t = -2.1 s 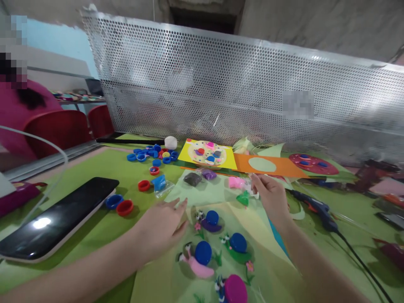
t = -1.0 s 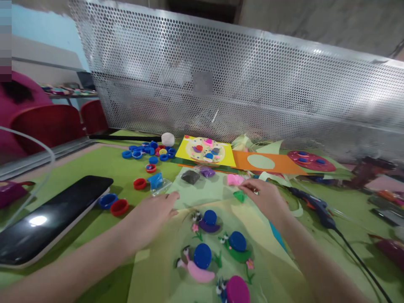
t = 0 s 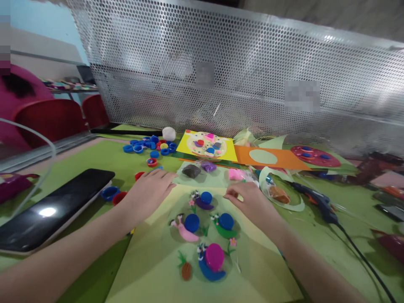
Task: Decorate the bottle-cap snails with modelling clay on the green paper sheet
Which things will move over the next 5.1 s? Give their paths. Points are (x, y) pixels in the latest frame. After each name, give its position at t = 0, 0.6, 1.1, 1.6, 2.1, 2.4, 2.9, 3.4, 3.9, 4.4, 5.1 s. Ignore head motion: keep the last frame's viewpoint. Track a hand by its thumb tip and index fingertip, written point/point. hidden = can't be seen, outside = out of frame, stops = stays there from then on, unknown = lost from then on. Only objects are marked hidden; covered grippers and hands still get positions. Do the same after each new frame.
blue bottle cap filled with yellow clay: (131, 231) (131, 231) (131, 231) (131, 231) (131, 231) (131, 231) (131, 231) (131, 231) (131, 231) (161, 224) (206, 212)
left hand: (173, 183)/(174, 180) (176, 188)/(178, 186) (178, 191)/(180, 188) (180, 194)/(181, 191) (180, 196)/(183, 192) (180, 196)/(183, 193) (179, 194)/(183, 191) (139, 155)/(145, 148) (155, 177)/(151, 176) unknown
right hand: (225, 195)/(226, 199) (228, 197)/(223, 200) (230, 197)/(223, 197) (258, 173)/(257, 175) (237, 185)/(230, 177) (233, 192)/(221, 186) (259, 182)/(254, 177) (255, 182)/(252, 178) (254, 182)/(250, 178) (252, 179)/(250, 173) (200, 226)/(199, 195)

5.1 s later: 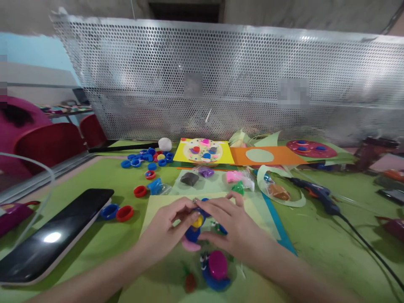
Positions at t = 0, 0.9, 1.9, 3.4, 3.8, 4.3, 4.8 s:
blue bottle cap filled with yellow clay: (198, 221) (199, 223) (200, 224) (202, 221) (203, 218) (203, 216) (206, 213)
left hand: (198, 210)/(199, 213) (193, 213)/(198, 222) (194, 215)/(197, 216) (189, 216)/(191, 215) (189, 214)/(187, 217) (191, 218)/(185, 221) (185, 208)/(190, 206)
right hand: (201, 234)/(196, 203) (202, 235)/(196, 208) (202, 238)/(196, 211) (204, 234)/(199, 212) (205, 231)/(202, 208) (205, 230)/(201, 209) (207, 224)/(204, 203)

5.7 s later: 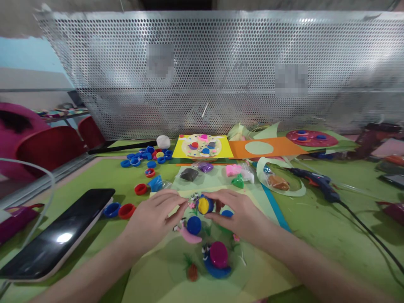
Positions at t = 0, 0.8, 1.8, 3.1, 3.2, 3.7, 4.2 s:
blue bottle cap filled with yellow clay: (205, 205) (199, 219) (202, 210) (197, 221) (197, 222) (200, 213) (200, 215)
left hand: (186, 204)/(185, 208) (194, 209)/(195, 215) (187, 201)/(189, 206) (192, 213)/(192, 212) (190, 217)/(192, 212) (181, 200)/(188, 194) (179, 203)/(178, 211)
right hand: (207, 216)/(202, 197) (202, 228)/(197, 212) (201, 222)/(201, 207) (202, 231)/(194, 213) (201, 232)/(194, 214) (201, 224)/(197, 207) (202, 226)/(196, 208)

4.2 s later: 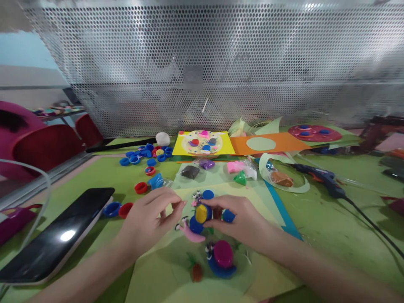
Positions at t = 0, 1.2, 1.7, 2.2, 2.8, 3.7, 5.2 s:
blue bottle cap filled with yellow clay: (203, 214) (202, 214) (203, 213) (202, 214) (215, 185) stops
left hand: (181, 202)/(180, 210) (184, 202)/(185, 202) (184, 202)/(188, 203) (185, 200)/(187, 203) (189, 197)/(193, 196) (192, 202)/(200, 188) (184, 206)/(202, 187)
right hand: (205, 225)/(199, 207) (206, 223)/(199, 205) (205, 223)/(198, 204) (205, 222)/(198, 205) (216, 191)/(214, 180) stops

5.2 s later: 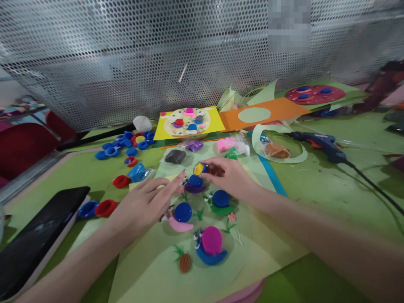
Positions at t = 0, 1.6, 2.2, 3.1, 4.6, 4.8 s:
blue bottle cap filled with yellow clay: (199, 169) (176, 193) (129, 190) hidden (128, 195) (128, 195)
right hand: (199, 175)/(199, 165) (193, 193)/(181, 184) (224, 166)/(236, 173) (217, 170)/(221, 175) (192, 194)/(196, 195) (192, 193)/(197, 197)

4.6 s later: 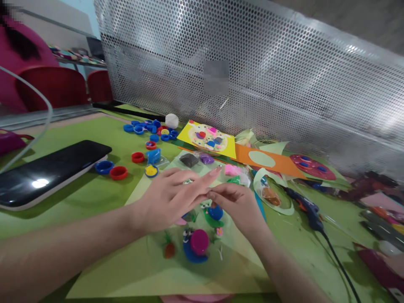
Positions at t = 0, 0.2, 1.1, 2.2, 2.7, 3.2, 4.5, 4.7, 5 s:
left hand: (203, 196)/(218, 171) (206, 193)/(220, 175) (194, 176)/(204, 153) (191, 175)/(201, 167) (190, 178)/(201, 169) (191, 179)/(201, 170) (188, 179)/(200, 171) stops
right hand: (207, 193)/(207, 197) (207, 192)/(207, 198) (215, 186)/(220, 188) (214, 192)/(210, 190) (214, 190)/(207, 180) (225, 198)/(204, 182) (225, 195)/(210, 176) (232, 184)/(224, 169) (243, 179)/(242, 174)

